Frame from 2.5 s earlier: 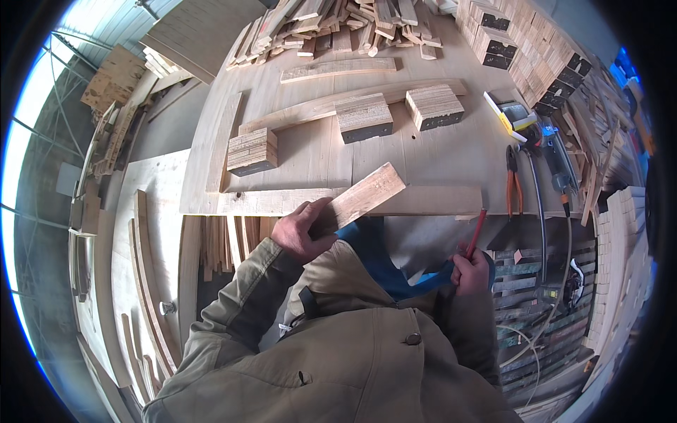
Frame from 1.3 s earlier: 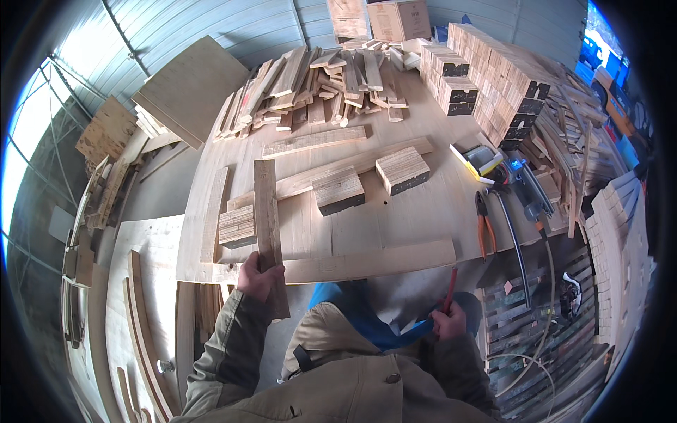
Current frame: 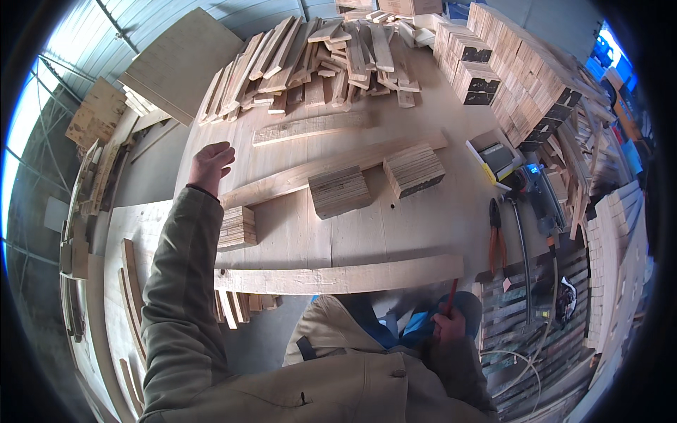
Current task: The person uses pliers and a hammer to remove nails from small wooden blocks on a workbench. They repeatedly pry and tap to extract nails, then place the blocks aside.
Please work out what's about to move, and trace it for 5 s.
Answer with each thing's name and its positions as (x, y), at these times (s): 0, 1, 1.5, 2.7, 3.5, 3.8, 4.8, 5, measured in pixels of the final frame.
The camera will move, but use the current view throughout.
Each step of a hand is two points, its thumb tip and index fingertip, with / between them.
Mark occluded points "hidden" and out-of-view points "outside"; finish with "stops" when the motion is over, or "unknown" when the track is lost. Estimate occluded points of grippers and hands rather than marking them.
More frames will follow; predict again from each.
left hand: (232, 147)/(230, 144) (232, 247)/(231, 238) (245, 249)/(244, 240) (256, 143)/(263, 126) (256, 146)/(267, 128) (260, 147)/(266, 127) (285, 253)/(281, 231) (283, 273)/(276, 249)

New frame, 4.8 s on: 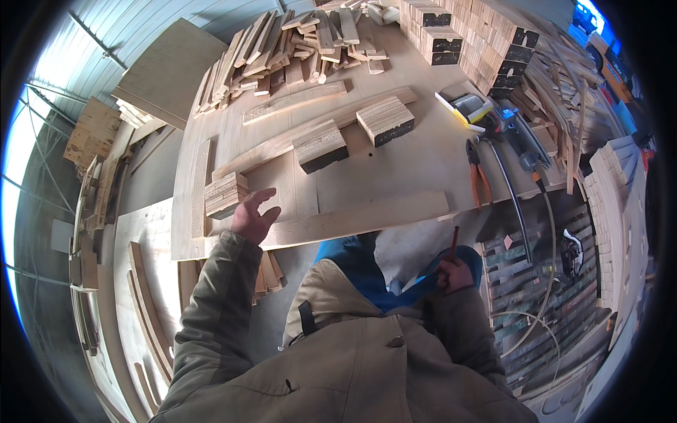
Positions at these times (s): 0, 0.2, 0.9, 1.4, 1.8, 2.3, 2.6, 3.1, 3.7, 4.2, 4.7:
long wooden slat: (312, 128) (312, 128) (312, 128) (312, 128) (322, 121) (299, 105) (305, 125) (322, 117) (319, 120) (319, 131) (307, 130)
red-handled pry tool: (454, 249) (455, 248) (463, 260) (461, 256) (460, 255) (460, 254) (460, 254) (461, 251) (462, 254) (462, 253) (466, 219)
left hand: (277, 211)/(272, 192) (276, 230)/(269, 207) (264, 205)/(253, 175) (257, 166)/(251, 136) (261, 163)/(259, 140) (246, 134)/(242, 114) (250, 159)/(245, 162) (275, 195)/(278, 191) (333, 188)/(337, 157) (334, 190)/(335, 163) (331, 205)/(331, 181)
right hand: (442, 262)/(442, 258) (445, 260)/(444, 256) (449, 272)/(451, 265) (448, 271)/(449, 263) (449, 271)/(450, 265) (448, 269)/(448, 263) (447, 267)/(447, 261) (446, 266)/(447, 261) (451, 266)/(450, 261) (450, 266)/(450, 260) (452, 243)/(456, 234)

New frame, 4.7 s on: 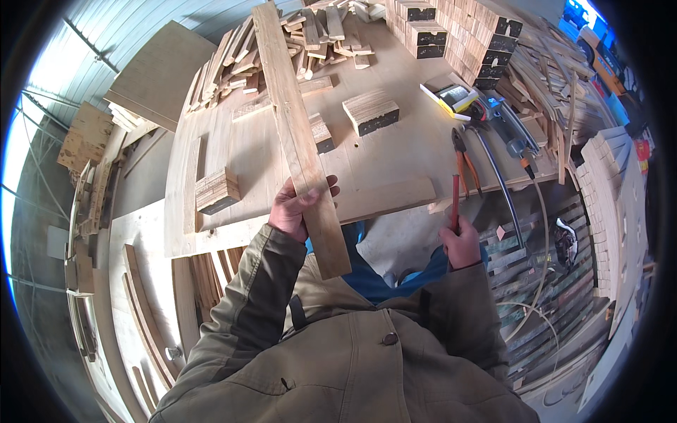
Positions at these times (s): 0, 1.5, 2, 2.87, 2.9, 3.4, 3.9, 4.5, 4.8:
long wooden slat: (292, 122) (420, 115) (371, 113) (388, 234) (387, 234) (365, 247) (386, 251) (392, 260) (385, 251)
red-handled pry tool: (455, 206) (434, 161) stops
orange-handled pliers: (463, 158) (463, 158) (463, 158) (463, 158) (463, 158) (463, 158) (460, 156) (472, 166) (509, 208)
left hand: (316, 193)/(317, 171) (380, 246)/(352, 176) (301, 229)/(298, 210) (327, 285)/(326, 261) (323, 285)/(322, 264) (325, 281)/(322, 271) (337, 282)/(337, 273) (340, 285)/(345, 269) (339, 283)/(348, 266)
right hand: (442, 231)/(445, 222) (366, 220)/(367, 186) (381, 213)/(407, 160) (340, 262)/(338, 255) (340, 262)/(339, 256) (417, 233)/(430, 202) (459, 192)/(475, 166) (476, 191)/(483, 177) (479, 234)/(481, 225)

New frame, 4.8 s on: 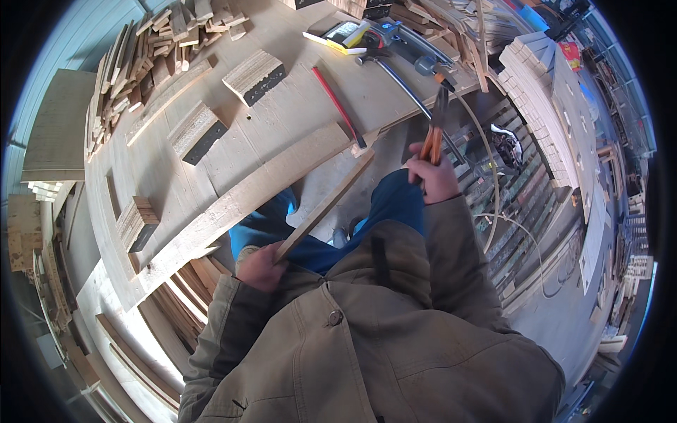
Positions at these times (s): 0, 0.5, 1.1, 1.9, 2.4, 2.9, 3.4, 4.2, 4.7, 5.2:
long wooden slat: (318, 214) (335, 186) (339, 187) (349, 190) (347, 191) (347, 189) (350, 189) (354, 190) (297, 171) (327, 176)
orange-handled pliers: (436, 127) (389, 190) (371, 185) (369, 188) (371, 186) (371, 184) (377, 184) (385, 188) (419, 196) (385, 189)
left hand: (286, 264)/(288, 244) (299, 243)/(299, 219) (306, 241)/(305, 216) (313, 248)/(313, 216) (310, 250)/(318, 218) (309, 249)/(320, 217) (308, 250)/(321, 217) (308, 252)/(326, 218) (258, 251)/(260, 238) (292, 247)/(298, 224)
right hand: (411, 163)/(411, 153) (368, 220)/(363, 213) (345, 210)/(344, 204) (341, 208)/(344, 204) (344, 207)/(348, 204) (345, 208)/(350, 201) (349, 211)/(355, 203) (358, 219)/(363, 208) (396, 231)/(400, 213) (373, 224)/(364, 202)

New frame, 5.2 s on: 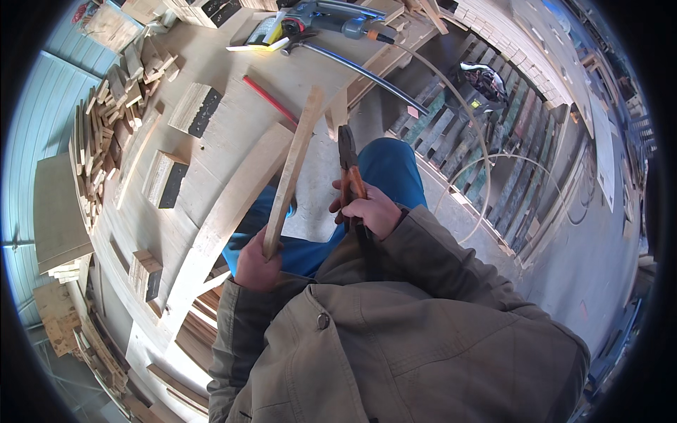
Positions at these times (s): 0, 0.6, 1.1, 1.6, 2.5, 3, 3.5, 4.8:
long wooden slat: (290, 176) (315, 177) (322, 177) (320, 175) (266, 189) (303, 190) (279, 189) (291, 206)
orange-handled pliers: (350, 169) (343, 167) (337, 175) (338, 170) (362, 181) (350, 177) (347, 186) (352, 190)
left hand: (278, 255)/(278, 231) (290, 253)/(286, 218) (293, 254)/(289, 218) (292, 255)/(292, 220) (270, 273)/(267, 255) (282, 269)/(287, 244) (266, 266)/(266, 246) (259, 274)/(264, 243)
right hand: (347, 209)/(335, 189) (326, 201)/(325, 187) (319, 201)/(317, 191) (315, 200)/(316, 192) (354, 218)/(356, 203) (344, 219)/(336, 199) (350, 224)/(338, 203) (367, 210)/(366, 195)

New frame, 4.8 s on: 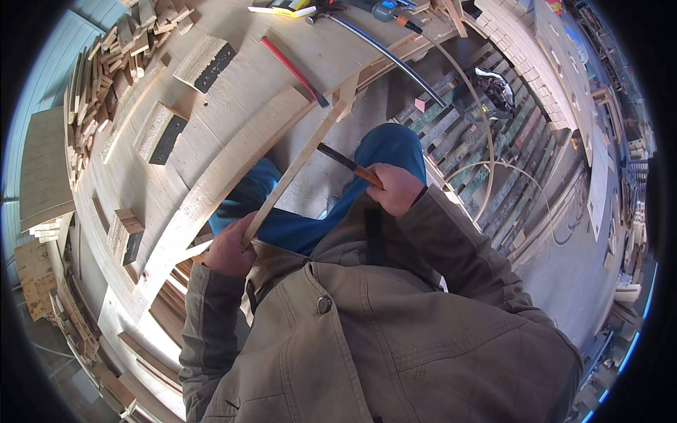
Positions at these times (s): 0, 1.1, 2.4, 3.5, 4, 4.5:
long wooden slat: (291, 177) (293, 178) (313, 170) (293, 164) (294, 168) (288, 168)
orange-handled pliers: (357, 169) (359, 172) (370, 174) (362, 166) (363, 157) (367, 156)
left hand: (247, 245)/(257, 212) (249, 249)/(257, 216) (268, 247)/(275, 213) (266, 252)/(271, 219) (267, 251)/(272, 225) (267, 255)/(273, 241)
right hand: (369, 192)/(369, 176) (369, 192)/(373, 183) (359, 191)/(368, 188) (362, 187)/(365, 180) (364, 179)/(368, 165) (368, 177)/(373, 163)

